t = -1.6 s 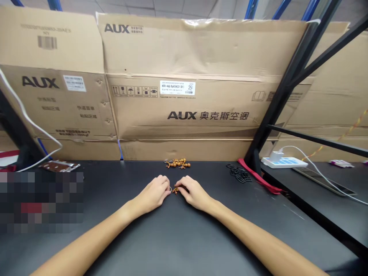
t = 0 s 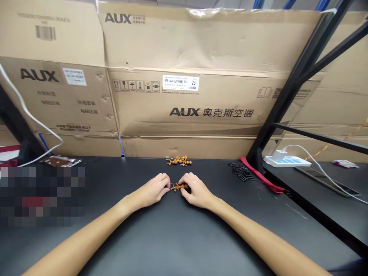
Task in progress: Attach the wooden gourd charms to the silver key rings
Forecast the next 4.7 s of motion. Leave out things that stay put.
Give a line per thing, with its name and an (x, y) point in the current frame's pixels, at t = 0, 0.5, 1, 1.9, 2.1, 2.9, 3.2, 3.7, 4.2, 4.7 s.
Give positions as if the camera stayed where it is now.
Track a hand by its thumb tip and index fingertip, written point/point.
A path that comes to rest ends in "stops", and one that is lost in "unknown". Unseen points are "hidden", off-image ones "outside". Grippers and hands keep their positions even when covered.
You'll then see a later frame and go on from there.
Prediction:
wooden gourd charm: (181, 186) (177, 189) (178, 189) (177, 189) (177, 189) (177, 190) (177, 190) (174, 192) (179, 192) (176, 189)
left hand: (169, 187)/(169, 191) (172, 186)/(170, 192) (174, 188)/(171, 193) (175, 188)/(172, 194) (174, 187)/(172, 193) (173, 186)/(173, 193) (172, 184)/(172, 192) (173, 185)/(173, 192) (173, 182)/(172, 189) (176, 191)/(173, 196)
right hand: (184, 189)/(180, 187) (180, 189)/(178, 190) (178, 190)/(178, 190) (177, 189)/(175, 190) (177, 189)/(175, 190) (178, 191)/(175, 192) (178, 192)/(176, 191) (179, 190)/(177, 194) (177, 194)/(177, 194) (178, 190)/(177, 192)

